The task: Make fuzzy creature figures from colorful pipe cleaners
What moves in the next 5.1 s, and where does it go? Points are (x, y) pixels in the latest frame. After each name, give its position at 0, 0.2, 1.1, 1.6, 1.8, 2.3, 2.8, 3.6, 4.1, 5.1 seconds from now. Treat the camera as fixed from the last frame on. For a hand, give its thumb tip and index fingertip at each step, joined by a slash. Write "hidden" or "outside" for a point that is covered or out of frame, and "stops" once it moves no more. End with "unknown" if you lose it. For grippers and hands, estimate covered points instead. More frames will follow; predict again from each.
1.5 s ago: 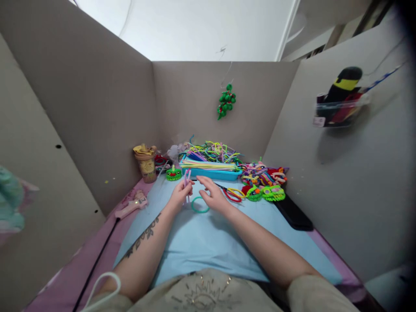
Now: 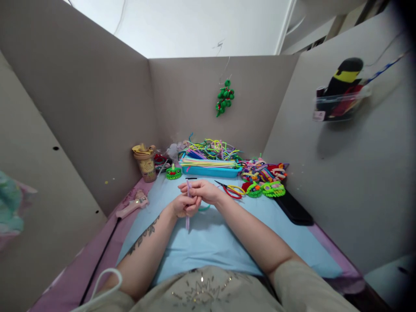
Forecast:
light purple pipe cleaners: (188, 203) (190, 200) (196, 187) (196, 188) (198, 185) (198, 189) (198, 188) (200, 185) stops
left hand: (198, 198)/(196, 205) (200, 194)/(200, 200) (197, 184)/(197, 185) (196, 184)/(195, 185) (195, 184)/(195, 182) (200, 190)/(200, 191) (200, 188)/(196, 191) (200, 187)/(198, 186) (198, 185)/(197, 185) (199, 187)/(193, 185)
right hand: (189, 193)/(184, 193) (190, 187)/(188, 188) (195, 191)/(197, 191) (198, 188)/(200, 189) (200, 187)/(202, 186) (199, 192)/(199, 192) (200, 190)/(201, 191) (201, 189)/(200, 189) (198, 191)/(202, 188) (207, 182)/(208, 180)

